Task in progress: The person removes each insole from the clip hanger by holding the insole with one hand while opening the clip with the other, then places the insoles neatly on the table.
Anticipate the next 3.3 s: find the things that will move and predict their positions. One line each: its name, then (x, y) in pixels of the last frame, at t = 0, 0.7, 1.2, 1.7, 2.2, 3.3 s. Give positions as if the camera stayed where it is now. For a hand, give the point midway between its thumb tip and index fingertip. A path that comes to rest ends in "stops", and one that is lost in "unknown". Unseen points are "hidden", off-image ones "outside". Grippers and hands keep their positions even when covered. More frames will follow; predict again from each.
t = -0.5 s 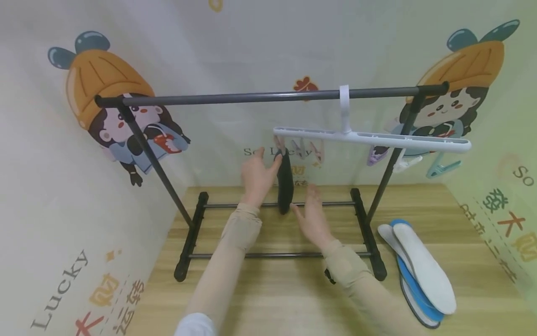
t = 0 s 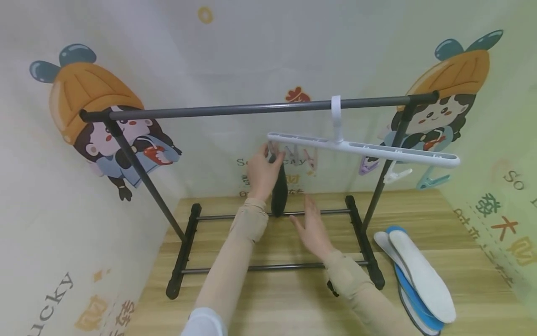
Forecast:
gray and black insole: (280, 189) (287, 193) (289, 201) (292, 202) (309, 214) (414, 245)
left hand: (271, 149) (271, 161) (273, 168) (274, 167) (272, 165) (267, 177)
right hand: (291, 202) (283, 202) (283, 198) (285, 200) (296, 219) (396, 230)

